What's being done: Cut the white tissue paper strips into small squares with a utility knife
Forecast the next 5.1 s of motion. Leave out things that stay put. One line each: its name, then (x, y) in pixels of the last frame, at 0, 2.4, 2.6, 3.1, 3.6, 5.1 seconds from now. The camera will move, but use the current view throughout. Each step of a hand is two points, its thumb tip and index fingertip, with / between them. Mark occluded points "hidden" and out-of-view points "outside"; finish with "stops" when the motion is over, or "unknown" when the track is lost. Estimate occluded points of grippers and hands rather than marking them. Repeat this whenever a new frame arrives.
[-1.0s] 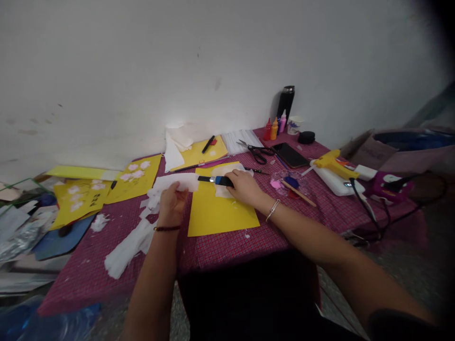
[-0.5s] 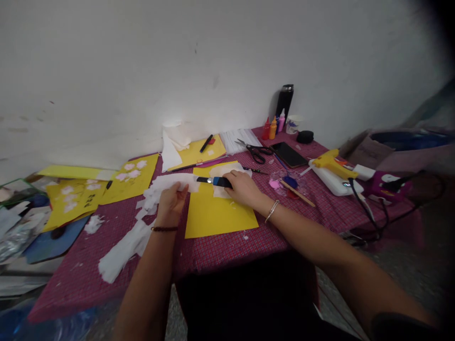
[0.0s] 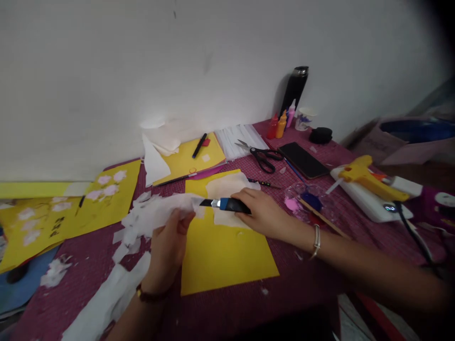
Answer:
blue and black utility knife: (230, 204) (239, 206) (238, 208) (235, 212) stops
folded white tissue strip: (173, 208) hidden (185, 217) (187, 224) (189, 226) (204, 227)
right hand: (238, 212)/(231, 201) (247, 209)/(238, 201) (247, 210)/(237, 202) (246, 214)/(235, 206) (246, 219)/(234, 209) (244, 221)/(232, 211)

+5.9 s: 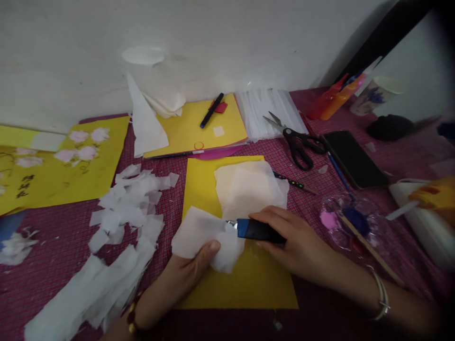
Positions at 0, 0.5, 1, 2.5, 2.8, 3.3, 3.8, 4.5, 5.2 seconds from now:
blue and black utility knife: (250, 228) (251, 228) (256, 224) (253, 225) (262, 211) (260, 212) (274, 194) (280, 187) (279, 190)
folded white tissue strip: (208, 238) (205, 233) (208, 229) (218, 239) (220, 240) (216, 237) (182, 204) (178, 197) (175, 220)
left hand: (220, 241)/(220, 232) (218, 235)/(214, 220) (214, 235)/(211, 227) (209, 231)/(216, 254) (207, 226)/(215, 238) (206, 223)/(209, 224) (180, 229)/(189, 218) (185, 216)/(190, 212) (176, 220)/(174, 216)
right hand: (261, 236)/(248, 221) (264, 235)/(250, 218) (267, 230)/(254, 214) (266, 237)/(253, 221) (270, 225)/(260, 210) (271, 221)/(261, 207) (280, 208)/(273, 190) (287, 199)/(280, 183) (239, 252)/(243, 254)

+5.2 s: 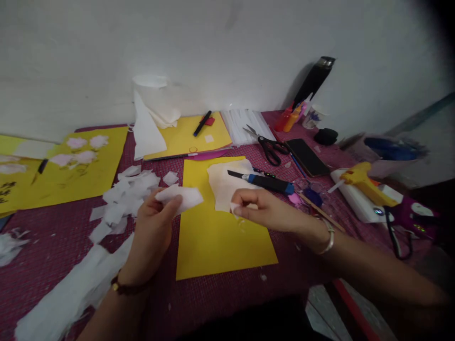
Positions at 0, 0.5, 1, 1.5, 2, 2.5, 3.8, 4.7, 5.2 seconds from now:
black-handled scissors: (266, 144) (266, 144) (263, 145) (268, 145) (234, 208) (230, 212) (246, 152) (247, 200) (244, 200)
folded white tissue strip: (181, 197) (215, 232) (186, 218) (187, 220) (182, 219) (185, 225) (193, 256) stops
small white tissue square: hidden hidden hidden hidden hidden hidden (188, 201) (189, 178) (189, 185)
right hand: (231, 213)/(234, 217) (214, 226)/(221, 215) (275, 156)/(272, 146) (260, 157)/(255, 138) (244, 230)/(221, 206) (237, 234)/(219, 213) (245, 166)/(239, 150) (256, 226)/(238, 194) (251, 222)/(231, 198)

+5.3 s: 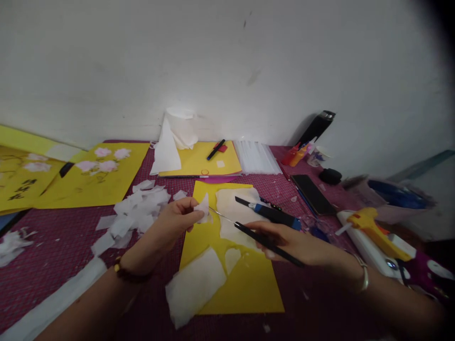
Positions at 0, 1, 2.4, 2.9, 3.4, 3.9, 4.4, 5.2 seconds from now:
black-handled scissors: (250, 232) (255, 231) (256, 216) (268, 164) stops
folded white tissue strip: (195, 285) (195, 285) (195, 285) (195, 285) (195, 285) (204, 279) stops
small white tissue square: (203, 209) (207, 211) (205, 214) (115, 194) hidden hidden hidden hidden
small rounded tissue scrap: (232, 259) (232, 259) (232, 259) (232, 259) (232, 259) (230, 263) (233, 272) (249, 303)
left hand: (207, 212)/(199, 216) (210, 212)/(206, 213) (206, 219)/(207, 200) (113, 202)/(114, 190) (128, 212)/(132, 209) (192, 279)/(199, 250) (189, 282)/(183, 284) (189, 279)/(199, 249)
right hand: (259, 258)/(239, 230) (266, 254)/(244, 229) (266, 229)/(247, 207) (269, 173)/(272, 166) (270, 175)/(271, 163) (242, 266)/(228, 257) (242, 270)/(240, 269) (243, 293)/(247, 294)

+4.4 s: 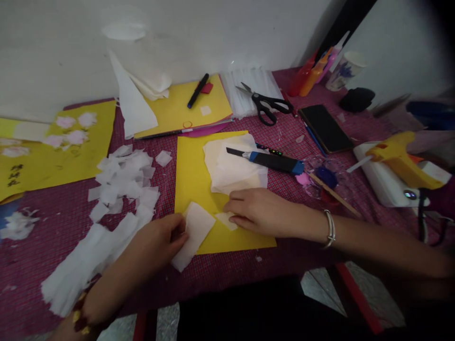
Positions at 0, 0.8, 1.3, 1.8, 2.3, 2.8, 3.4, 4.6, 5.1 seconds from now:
folded white tissue strip: (193, 232) (193, 232) (192, 232) (213, 216) (205, 219) (195, 223) (215, 193) (219, 203) (223, 206)
small rounded tissue scrap: (226, 221) (241, 244) (240, 243) (238, 236) stops
left hand: (184, 233)/(178, 236) (183, 231)/(189, 206) (182, 235)/(186, 204) (207, 215)/(203, 181) (204, 213)/(207, 185) (192, 213)/(200, 218) (197, 191)/(202, 169) (203, 206)/(203, 206) (202, 207)/(203, 215)
right hand: (232, 220)/(231, 218) (232, 239)/(238, 238) (233, 237)/(237, 237) (226, 218)/(217, 195) (217, 202)/(212, 201) (216, 200)/(218, 202) (223, 183)/(229, 182) (236, 194)/(233, 196) (242, 190)/(237, 199)

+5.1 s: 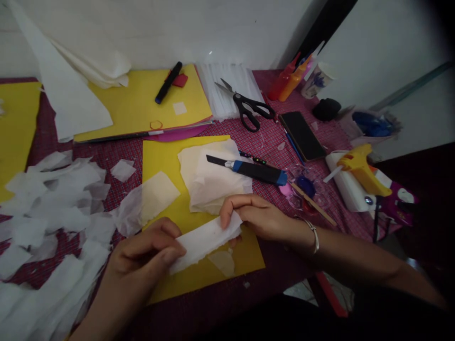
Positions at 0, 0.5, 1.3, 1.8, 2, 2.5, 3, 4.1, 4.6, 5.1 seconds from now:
folded white tissue strip: (206, 241) (183, 227) (187, 248) (206, 246) (207, 244) (204, 239) (207, 249) (210, 226) (214, 228) (208, 222)
left hand: (179, 246)/(180, 255) (185, 229)/(192, 244) (194, 237)/(195, 246) (171, 217)/(199, 242) (171, 218)/(204, 235) (202, 240)/(203, 234) (201, 245)/(203, 267) (202, 256)/(192, 250) (204, 254)/(193, 266) (205, 248)/(201, 259)
right hand: (229, 215)/(223, 228) (222, 244)/(202, 241) (214, 258)/(196, 217) (209, 243)/(200, 238) (208, 243)/(201, 237) (213, 231)/(210, 229) (206, 256)/(214, 243) (229, 202)/(223, 214) (231, 199)/(229, 208) (223, 227)/(219, 220)

